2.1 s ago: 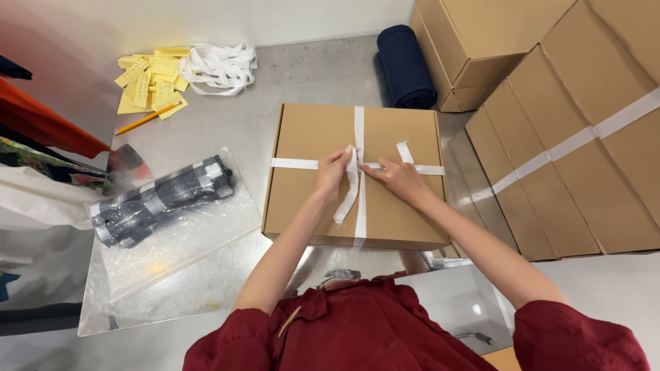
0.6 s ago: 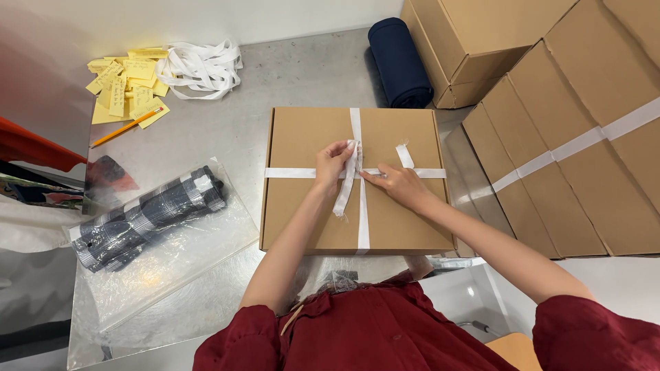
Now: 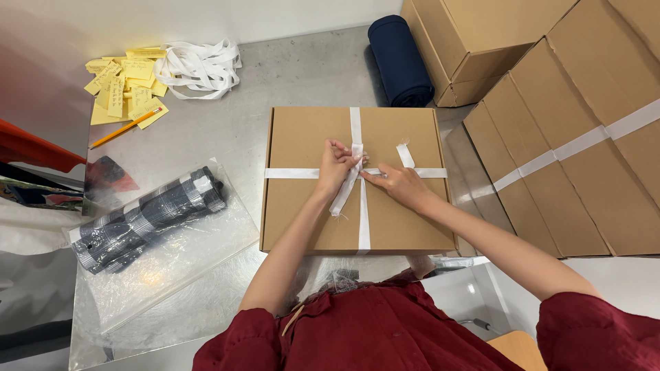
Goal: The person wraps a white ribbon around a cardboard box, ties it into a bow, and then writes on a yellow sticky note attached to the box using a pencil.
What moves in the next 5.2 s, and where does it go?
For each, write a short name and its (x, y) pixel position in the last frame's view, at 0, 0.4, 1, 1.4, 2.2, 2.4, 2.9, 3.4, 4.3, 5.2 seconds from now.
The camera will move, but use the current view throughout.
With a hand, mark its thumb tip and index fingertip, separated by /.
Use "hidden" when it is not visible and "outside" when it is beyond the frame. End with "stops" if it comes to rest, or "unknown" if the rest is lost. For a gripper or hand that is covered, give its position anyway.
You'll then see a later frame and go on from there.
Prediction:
left hand: (362, 156)/(347, 144) (362, 152)/(363, 146) (363, 169)/(368, 164) (360, 168)/(366, 166) (358, 167)/(362, 166) (358, 168)/(362, 167) (355, 167)/(359, 167) stops
right hand: (381, 176)/(365, 177) (381, 176)/(365, 177) (395, 170)/(391, 153) (425, 191)/(434, 205) (393, 179)/(402, 187) (391, 180)/(404, 182) (379, 152)/(377, 162) (437, 144)/(435, 139) (381, 168)/(385, 178) (367, 159)/(362, 151)

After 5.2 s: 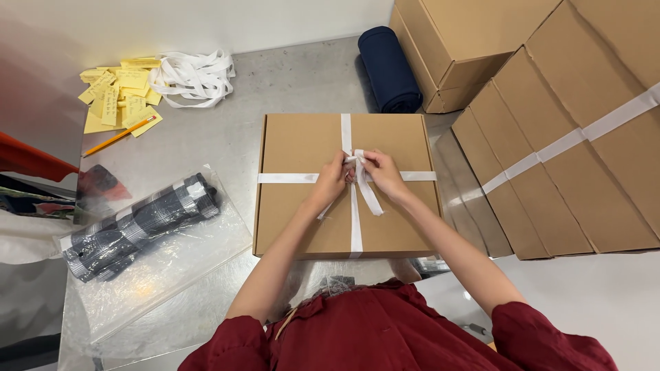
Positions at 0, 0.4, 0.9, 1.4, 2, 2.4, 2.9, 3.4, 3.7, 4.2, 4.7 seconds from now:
left hand: (347, 166)/(350, 166) (348, 166)/(351, 165) (346, 167)/(352, 165) (345, 167)/(352, 166) (353, 172)/(349, 150) (355, 174)/(353, 163) (355, 176)/(351, 166) (352, 179)/(353, 164) (351, 184)/(353, 168) stops
right hand: (360, 161)/(355, 153) (363, 171)/(357, 164) (363, 172)/(362, 163) (363, 172)/(361, 164) (356, 173)/(358, 160) (363, 179)/(355, 164) (353, 183)/(353, 168) (355, 180)/(353, 170) (357, 177)/(352, 171) (363, 179)/(356, 182) (361, 184)/(362, 182)

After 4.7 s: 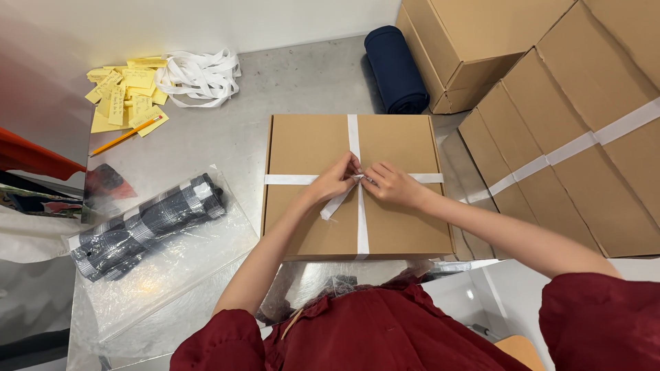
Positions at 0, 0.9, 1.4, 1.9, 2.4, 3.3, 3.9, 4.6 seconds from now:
left hand: (356, 179)/(360, 167) (362, 162)/(359, 159) (355, 161)/(353, 157) (334, 168)/(332, 170) (344, 162)/(341, 163) (340, 173)/(341, 168) (337, 176)/(335, 176) (348, 191)/(333, 179)
right hand: (364, 182)/(365, 180) (364, 170)/(367, 171) (363, 169)/(364, 174) (382, 166)/(385, 168) (397, 164)/(391, 157) (390, 175)/(388, 174) (387, 172)/(387, 167) (385, 193)/(389, 177)

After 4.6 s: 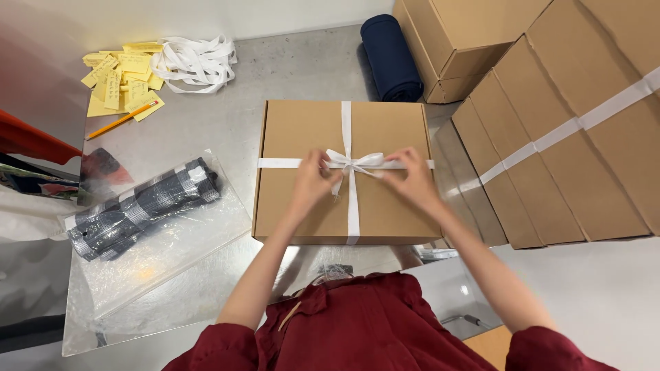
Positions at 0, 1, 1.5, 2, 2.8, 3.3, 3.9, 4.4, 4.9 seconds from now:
flat cardboard box: (348, 169) (347, 168) (340, 169) (339, 168) (361, 156) stops
orange pencil: (122, 121) (122, 121) (122, 121) (122, 121) (122, 121) (122, 121) (138, 125) (147, 71) (190, 68)
left hand: (343, 175)/(329, 163) (309, 185)/(299, 175) (324, 203)/(316, 192) (300, 210)/(293, 206) (162, 160)/(163, 149) (64, 171)/(85, 164) (70, 134)/(85, 130) (125, 87)/(127, 84) (164, 72)/(163, 69)
right hand: (380, 177)/(383, 161) (430, 182)/(436, 164) (438, 168)/(434, 147) (430, 165)/(431, 154) (207, 106)/(197, 101) (133, 92)/(131, 90) (140, 129)/(131, 121) (148, 66)/(145, 42) (184, 60)/(178, 61)

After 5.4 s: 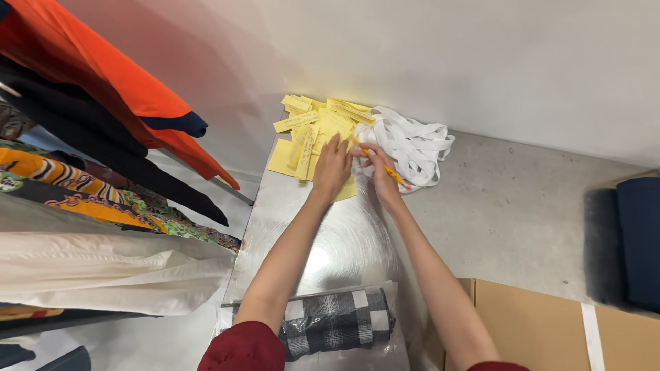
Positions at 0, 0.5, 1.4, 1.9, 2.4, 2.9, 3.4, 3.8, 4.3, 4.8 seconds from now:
orange pencil: (383, 165) (352, 165) (351, 167) (371, 172) (440, 313) outside outside outside outside outside
yellow sticky note: hidden hidden (341, 123) (339, 133) (392, 255) outside outside outside outside outside
left hand: (354, 151)/(348, 139) (332, 136)/(330, 124) (335, 106)/(327, 108) (323, 134)/(312, 132) (350, 284)/(338, 259) outside/(451, 356) outside outside outside outside
right hand: (373, 153)/(359, 145) (352, 159)/(350, 151) (348, 161)/(349, 155) (367, 162)/(371, 156) (405, 275)/(438, 279) outside outside outside outside outside

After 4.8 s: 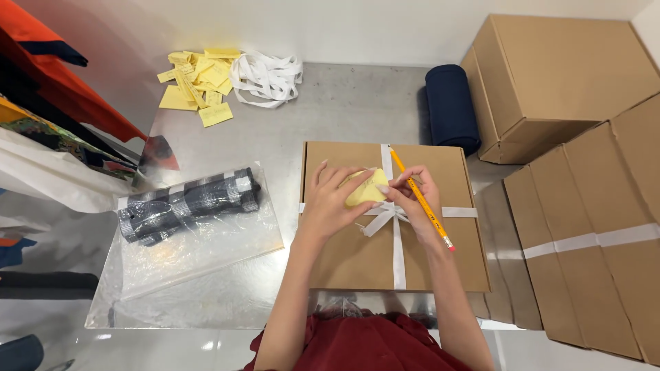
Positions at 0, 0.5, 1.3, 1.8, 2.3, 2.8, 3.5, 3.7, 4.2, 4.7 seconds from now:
orange pencil: (421, 198) (421, 194) (421, 197) (423, 202) (421, 203) (434, 201) (428, 209) (403, 225) (372, 238) (385, 245)
yellow sticky note: (368, 188) (366, 189) (362, 197) (363, 199) (362, 202) (372, 192) (369, 197) (353, 213) (345, 230) (344, 239)
left hand: (373, 206)/(374, 172) (372, 199)/(376, 195) (365, 190)/(370, 187) (367, 195)/(368, 187) (369, 192)/(371, 191) (363, 191)/(367, 189) (351, 195)/(353, 193) (327, 206)/(330, 204) (338, 226)/(341, 223) (338, 232)/(341, 233)
right hand: (383, 188)/(402, 178) (379, 184)/(403, 172) (380, 180)/(397, 180) (378, 183)/(400, 182) (375, 185)/(399, 184) (391, 178)/(417, 181) (391, 186)/(417, 189) (374, 202)/(393, 205) (341, 226)/(364, 219) (353, 227)/(379, 227)

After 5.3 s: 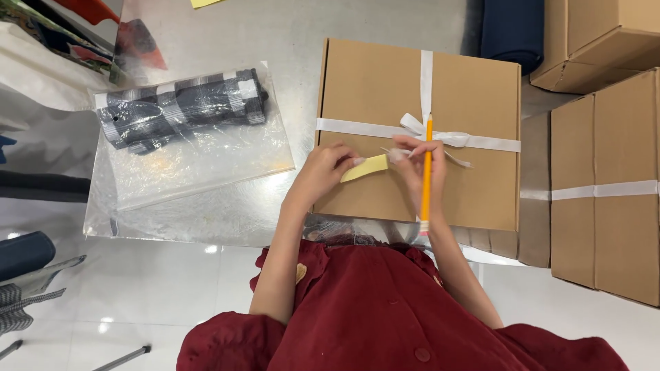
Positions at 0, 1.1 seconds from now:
orange pencil: (427, 174) (423, 146)
left hand: (360, 161)/(361, 160) (343, 175)/(312, 152)
right hand: (393, 152)/(413, 155) (398, 122)/(386, 132)

